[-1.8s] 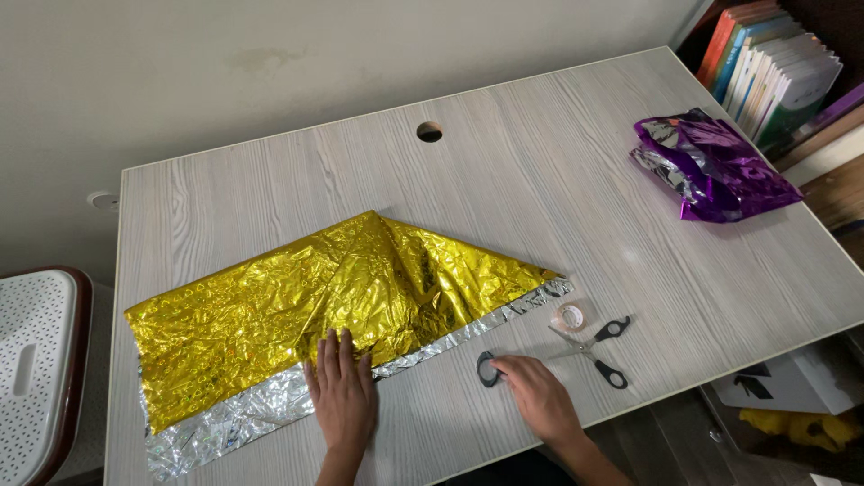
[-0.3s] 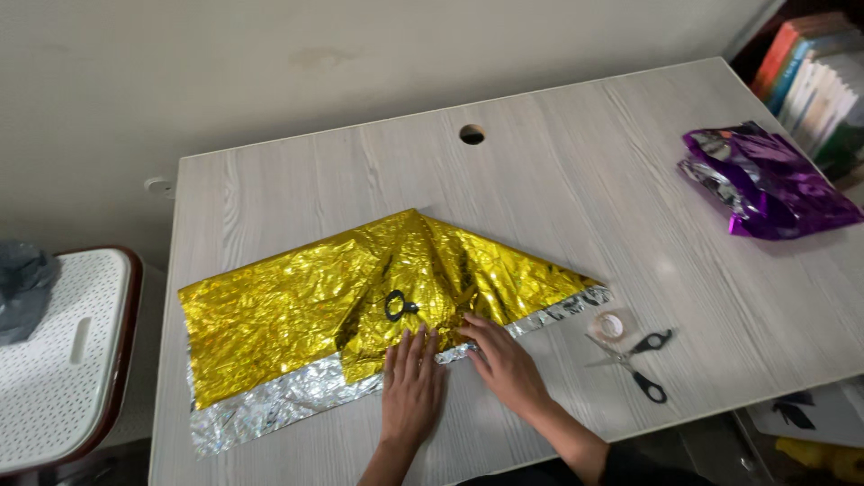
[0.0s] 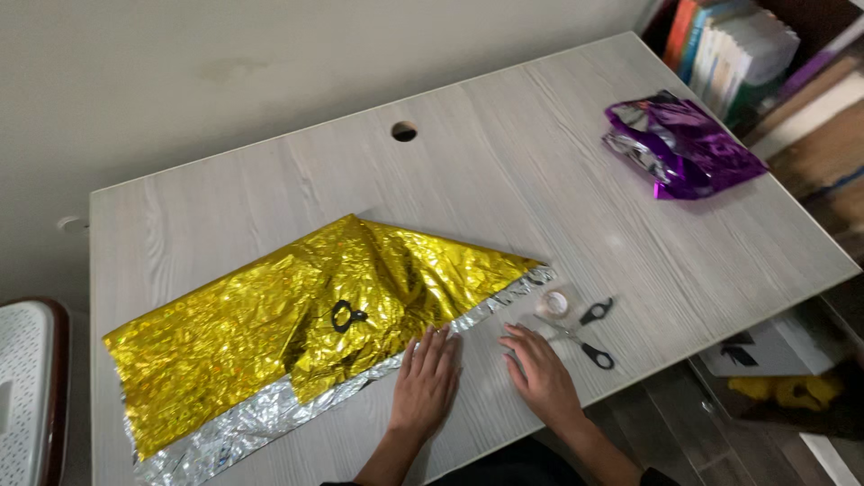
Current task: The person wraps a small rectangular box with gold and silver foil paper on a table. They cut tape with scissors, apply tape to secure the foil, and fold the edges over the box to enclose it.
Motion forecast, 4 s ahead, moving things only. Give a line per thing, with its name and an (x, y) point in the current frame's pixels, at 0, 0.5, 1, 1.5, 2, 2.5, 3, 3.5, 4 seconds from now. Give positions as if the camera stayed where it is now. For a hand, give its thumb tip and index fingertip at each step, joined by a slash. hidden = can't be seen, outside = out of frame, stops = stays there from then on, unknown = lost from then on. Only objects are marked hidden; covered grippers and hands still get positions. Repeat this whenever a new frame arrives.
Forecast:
black-handled scissors: (576, 336) (576, 336) (583, 337) (576, 357) (612, 322) (571, 278) (556, 286) (517, 320) (488, 341)
roll of clear tape: (555, 302) (555, 302) (555, 302) (558, 296) (565, 295) (560, 297) (550, 305) (525, 343) (509, 357)
left hand: (457, 371)/(452, 336) (533, 351)/(535, 321) (561, 320)/(544, 310) (544, 311)/(535, 311) (570, 319)/(548, 304) (563, 312)/(547, 301) (542, 316)/(538, 315) (499, 359)/(508, 353) (472, 385)/(471, 379)
right hand: (506, 358)/(504, 339) (599, 356)/(592, 325) (592, 362)/(586, 319) (605, 369)/(592, 339) (633, 348)/(635, 322) (572, 301)/(579, 295) (561, 309)/(562, 296) (534, 343)/(529, 327) (514, 354)/(502, 332)

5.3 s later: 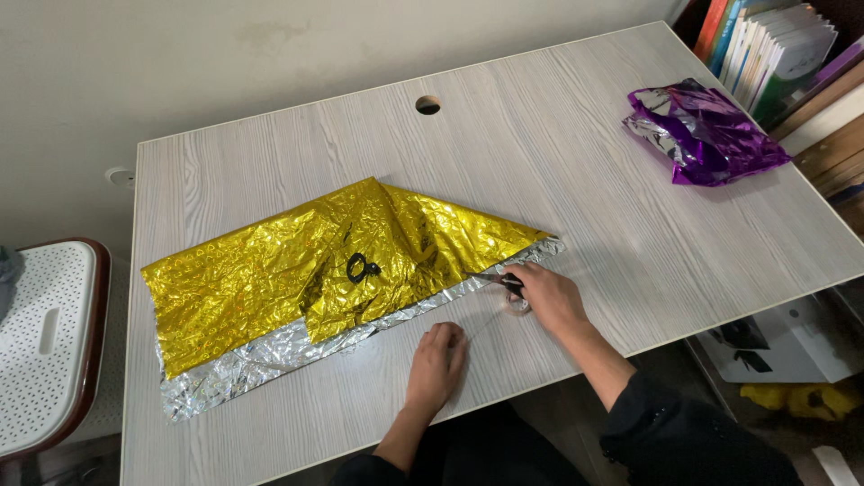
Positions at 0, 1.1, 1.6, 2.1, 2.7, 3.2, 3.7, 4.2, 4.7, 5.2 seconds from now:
black-handled scissors: (502, 281) (515, 365) (523, 360) (512, 345) (505, 345) (505, 354) (495, 371) (507, 375) (518, 370) (558, 362)
roll of clear tape: (516, 301) (499, 308) stops
left hand: (463, 345)/(457, 338) (457, 348)/(462, 338) (447, 357)/(463, 336) (446, 363)/(464, 340) (445, 361)/(460, 339) (434, 346)/(445, 326) (442, 329)/(457, 329) (436, 320)/(487, 333) (428, 319)/(481, 325) (434, 316)/(473, 320)
right hand: (518, 290)/(508, 266) (515, 352)/(519, 390) (520, 344)/(528, 380) (502, 329)/(514, 364) (497, 339)/(509, 364) (500, 335)/(509, 373) (492, 379)/(506, 404) (514, 383)/(518, 412) (534, 360)/(515, 405) (534, 366)/(564, 350)

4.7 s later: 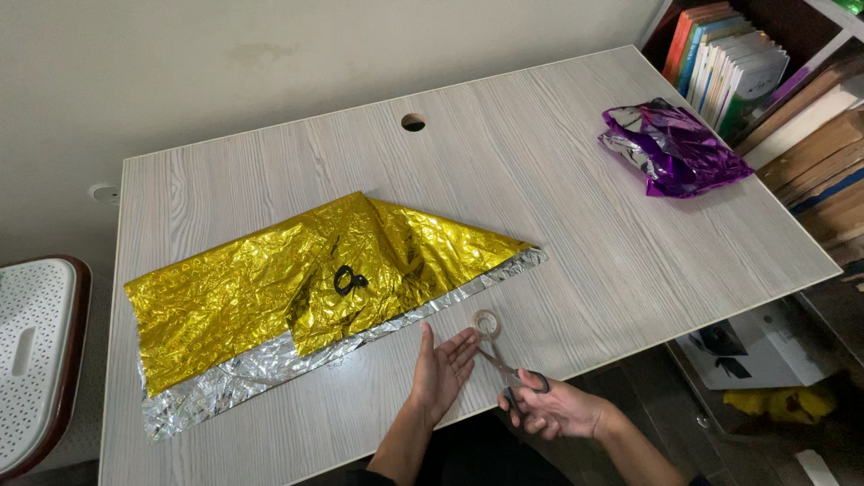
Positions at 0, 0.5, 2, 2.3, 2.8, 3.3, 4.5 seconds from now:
black plastic loop handle piece: (347, 281) (347, 281) (347, 281) (347, 281) (347, 281) (347, 281) (357, 262)
black-handled scissors: (509, 375) (547, 367) (564, 313) stops
gold and silver foil sheet: (323, 285) (323, 285) (323, 285) (323, 285) (323, 285) (323, 285) (342, 266)
small strip of clear tape: (427, 321) (430, 319) (446, 290) (418, 294) (382, 271) (374, 261) hidden
left hand: (421, 326)/(473, 331) (426, 322)/(465, 326) (427, 303)/(433, 310) (417, 305)/(413, 308) (368, 280)/(371, 264) (367, 263)/(377, 269) (314, 262)/(309, 271)
right hand: (525, 363)/(507, 409) (525, 370)/(553, 355) (464, 284)/(459, 271) (426, 282)/(423, 289) (397, 266)/(391, 267) (380, 257)/(378, 255) (363, 265)/(362, 231)

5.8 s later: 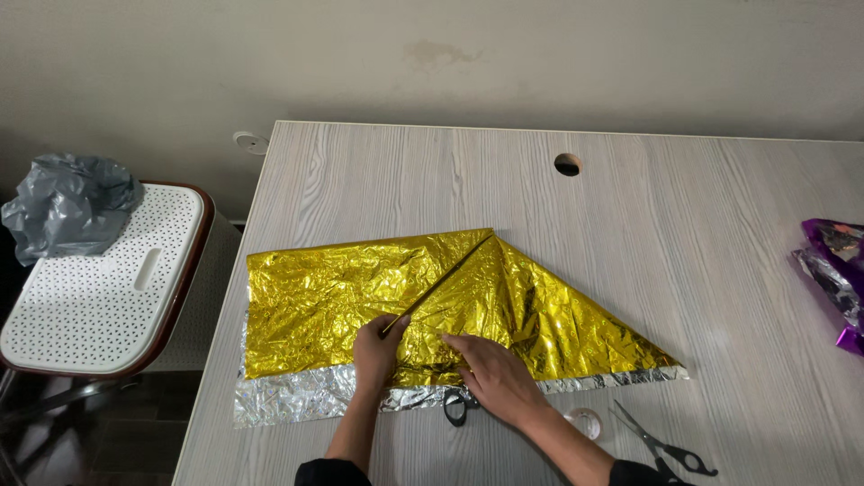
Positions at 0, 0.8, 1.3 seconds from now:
right hand: (459, 368)/(448, 333) (449, 335)/(447, 291) (444, 345)/(429, 299)

